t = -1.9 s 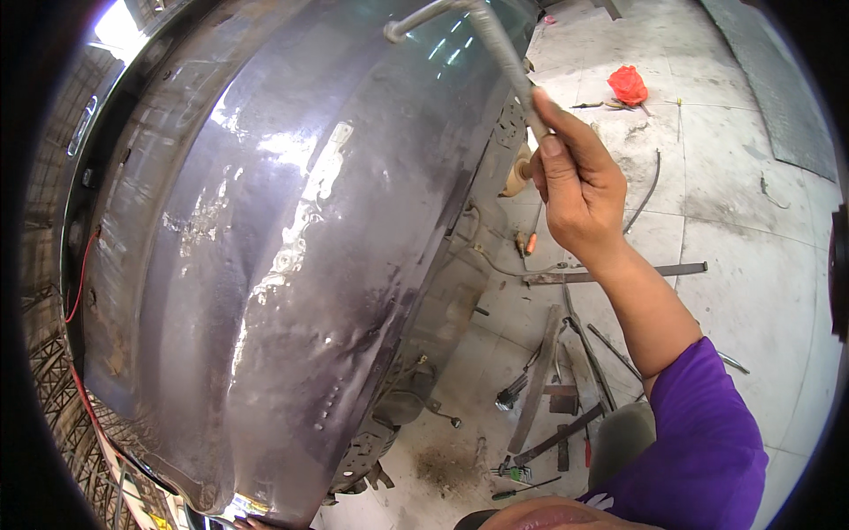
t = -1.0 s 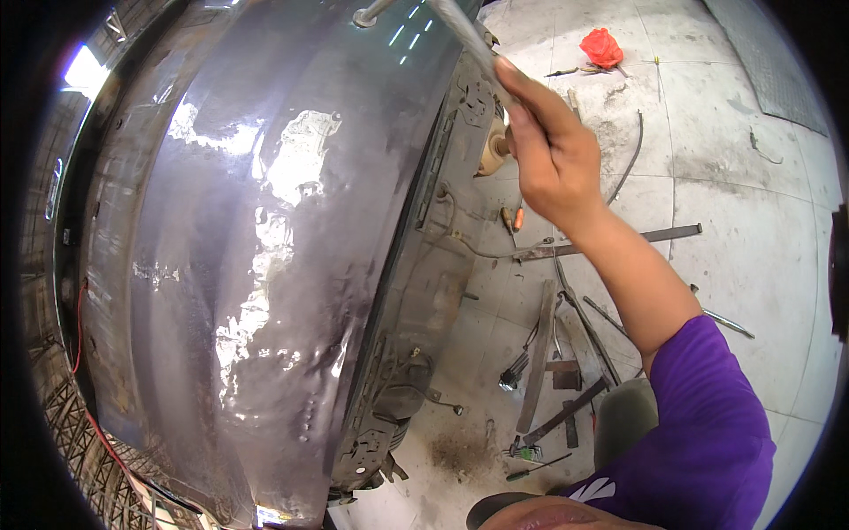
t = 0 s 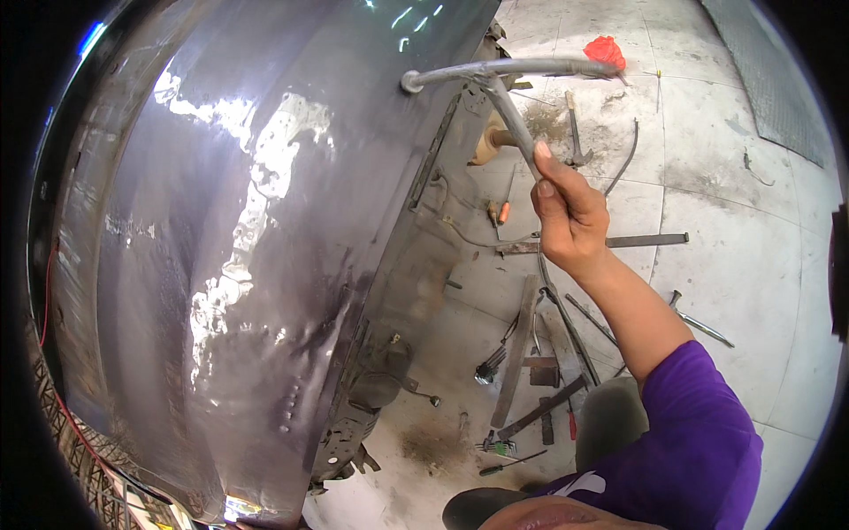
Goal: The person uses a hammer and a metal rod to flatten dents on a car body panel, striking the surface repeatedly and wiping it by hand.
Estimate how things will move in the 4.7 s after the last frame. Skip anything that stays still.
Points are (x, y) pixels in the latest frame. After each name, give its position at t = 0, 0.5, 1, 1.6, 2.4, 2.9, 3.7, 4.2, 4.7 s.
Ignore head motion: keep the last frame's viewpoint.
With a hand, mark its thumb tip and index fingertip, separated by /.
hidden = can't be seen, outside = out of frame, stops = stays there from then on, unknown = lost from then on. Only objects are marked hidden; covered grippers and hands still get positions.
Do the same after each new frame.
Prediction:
long T-shaped metal pick hammer: (501, 101) (513, 103) (513, 91) (523, 41) outside (404, 6) (368, 116) (360, 83) (387, 22)
glossy gray car trunk lid: (236, 219) (245, 229) (244, 225) (261, 242) hidden hidden (235, 271) (238, 281) (234, 281)
right hand: (547, 182)/(539, 144) (556, 195)/(551, 155) (561, 187)/(555, 148) (559, 131)/(552, 96) (521, 80)/(506, 39) (504, 128)/(483, 73) (469, 247)/(421, 206) (488, 183)/(450, 121) (519, 139)/(483, 81)

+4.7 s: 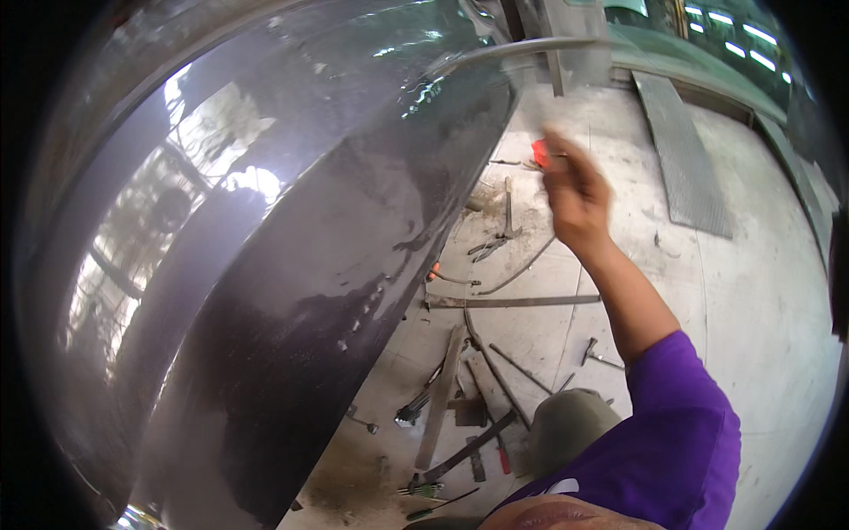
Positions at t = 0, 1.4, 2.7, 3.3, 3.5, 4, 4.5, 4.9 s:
long T-shaped metal pick hammer: (529, 77) (522, 50) (530, 84) (523, 145) (545, 157) (525, 155) (504, 184) (547, 237)
glossy gray car trunk lid: (259, 205) (268, 168) (237, 284) (249, 225) (254, 214) (251, 207) (246, 212) (249, 203)
left hand: outside outside (278, 502)/(219, 516) (284, 503)/(216, 519) (285, 504)/(213, 518) (267, 514)/(216, 518) stops
right hand: (566, 160)/(562, 127) (563, 110)/(552, 94) (550, 170)/(529, 158) (544, 215)/(517, 206) (545, 227)/(520, 217) (515, 231)/(494, 214) (519, 250)/(499, 233) (531, 281)/(513, 265)

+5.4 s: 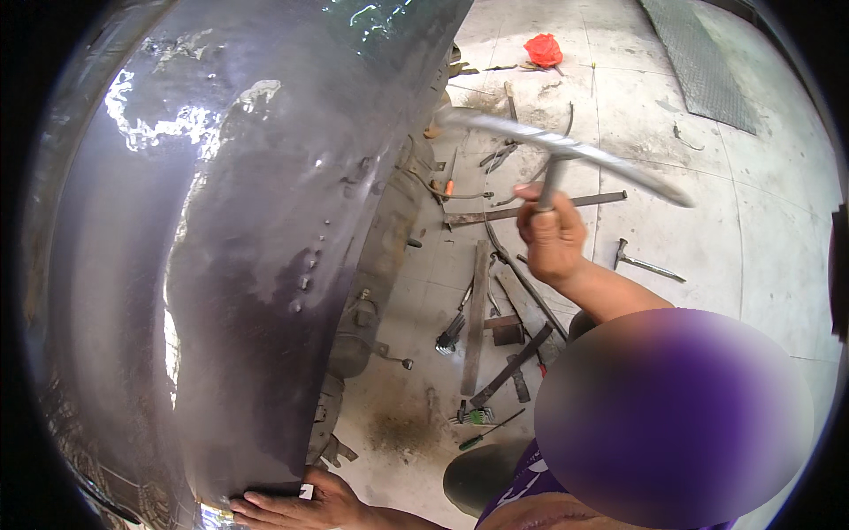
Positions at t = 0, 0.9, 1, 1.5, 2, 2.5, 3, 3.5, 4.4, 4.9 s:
long T-shaped metal pick hammer: (556, 166) (523, 93) (488, 96) (486, 66) (491, 40) (496, 55) (506, 45) (527, 97) (559, 176) (506, 170)
glossy gray car trunk lid: (206, 179) (224, 125) (225, 124) (243, 103) (240, 85) (236, 96) (244, 76) (210, 135) (215, 186) (224, 260)
left hand: (292, 478)/(244, 491) (305, 467)/(237, 495) (306, 465)/(237, 495) (307, 462)/(243, 496) (284, 477)/(244, 513) (288, 454)/(239, 502) (290, 470)/(247, 515) (279, 474)/(239, 506) (281, 475)/(245, 495) (295, 487)/(261, 502)
right hand: (519, 211)/(503, 195) (534, 158)/(516, 146) (522, 147)/(505, 139) (516, 119)/(504, 112) (519, 91)/(508, 86) (510, 106)/(497, 104) (521, 97)/(505, 94) (512, 132)/(499, 122) (528, 210)/(508, 196) (510, 227)/(490, 218)

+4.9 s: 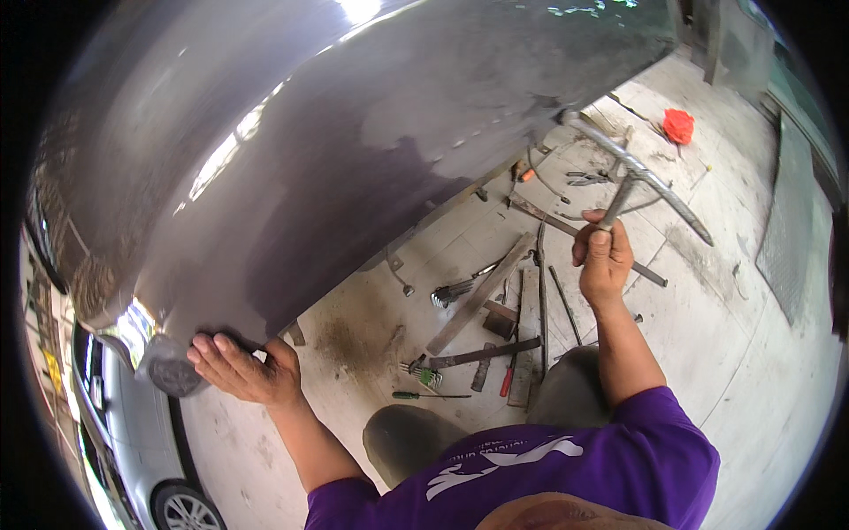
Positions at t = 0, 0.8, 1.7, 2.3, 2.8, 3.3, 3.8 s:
long T-shaped metal pick hammer: (625, 189) (644, 163) (613, 250) (509, 271) (571, 275) (531, 342) (622, 219)
glossy gray car trunk lid: (345, 86) (262, 178) (239, 216) (184, 302) (188, 272) (204, 201) (278, 102)
left hand: (252, 338)/(213, 333) (174, 387)/(156, 378) (210, 372)/(209, 316) (234, 362)/(229, 344) (235, 368)/(224, 328) (202, 388)/(189, 334) (197, 381)/(190, 328)
right hand: (600, 233)/(585, 215) (614, 216)/(595, 204) (595, 288)/(557, 299) (511, 298)/(499, 320) (549, 322)/(523, 321) (493, 359)/(493, 334) (589, 264)/(561, 274)

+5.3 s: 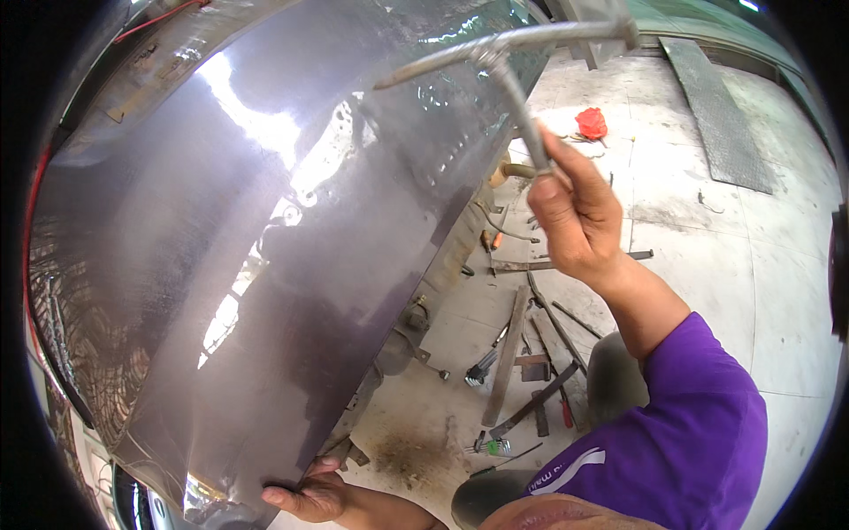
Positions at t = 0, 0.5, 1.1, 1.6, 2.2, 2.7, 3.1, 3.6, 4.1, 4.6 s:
long T-shaped metal pick hammer: (509, 86) (532, 55) (495, 57) (530, 55) (576, 50) (565, 34) (540, 71) (562, 42) (508, 37) (511, 40)
glossy gray car trunk lid: (292, 199) (283, 201) (281, 197) (289, 187) (293, 198) (276, 205) (284, 200) (298, 193) (295, 193) (307, 167)
left hand: (265, 499)/(258, 445) (262, 502)/(249, 450) (267, 504)/(262, 452) (255, 505)/(244, 453) (261, 503)/(250, 453) (269, 503)/(289, 458) (263, 503)/(257, 453) (254, 506)/(253, 464) (254, 499)/(234, 447) (270, 498)/(220, 472)
right hand: (561, 192)/(561, 131) (533, 167)/(523, 116) (548, 154)/(537, 96) (550, 158)/(550, 105) (577, 123)/(565, 81) (567, 136)/(559, 73) (562, 155)/(553, 97) (569, 125)/(560, 74) (537, 102)/(525, 60) (548, 102)/(533, 69)

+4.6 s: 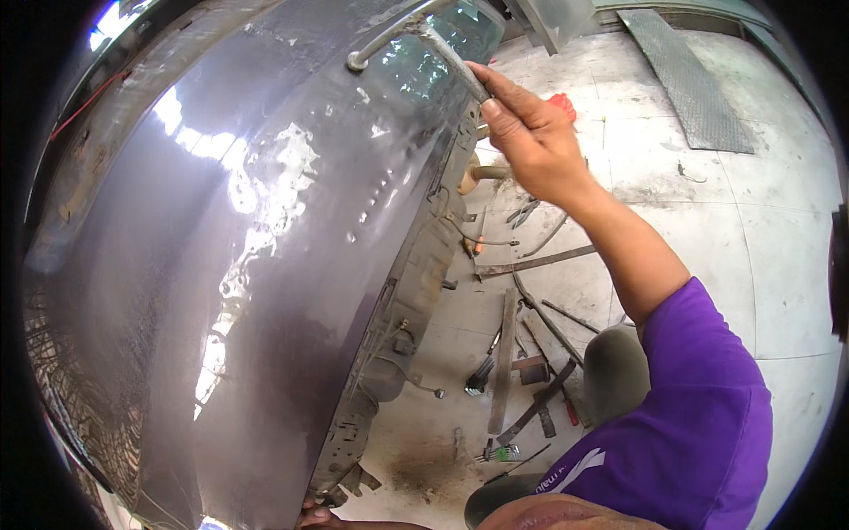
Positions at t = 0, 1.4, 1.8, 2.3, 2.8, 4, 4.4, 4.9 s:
long T-shaped metal pick hammer: (439, 46) (566, 35) (523, 30) (561, 46) (475, 43) (552, 47) (502, 59) (562, 37)
glossy gray car trunk lid: (259, 219) (229, 221) (244, 206) (250, 200) (248, 223) (244, 207) (240, 204) (245, 199)
left hand: outside/(233, 522) outside/(252, 527) outside/(248, 517) outside outside/(242, 516) outside outside outside
right hand: (491, 110)/(470, 74) (563, 123)/(563, 73) (535, 118)/(529, 75) (542, 130)/(532, 90) (528, 120)/(517, 78) (561, 135)/(560, 89) (538, 138)/(526, 97) (551, 121)/(543, 80)

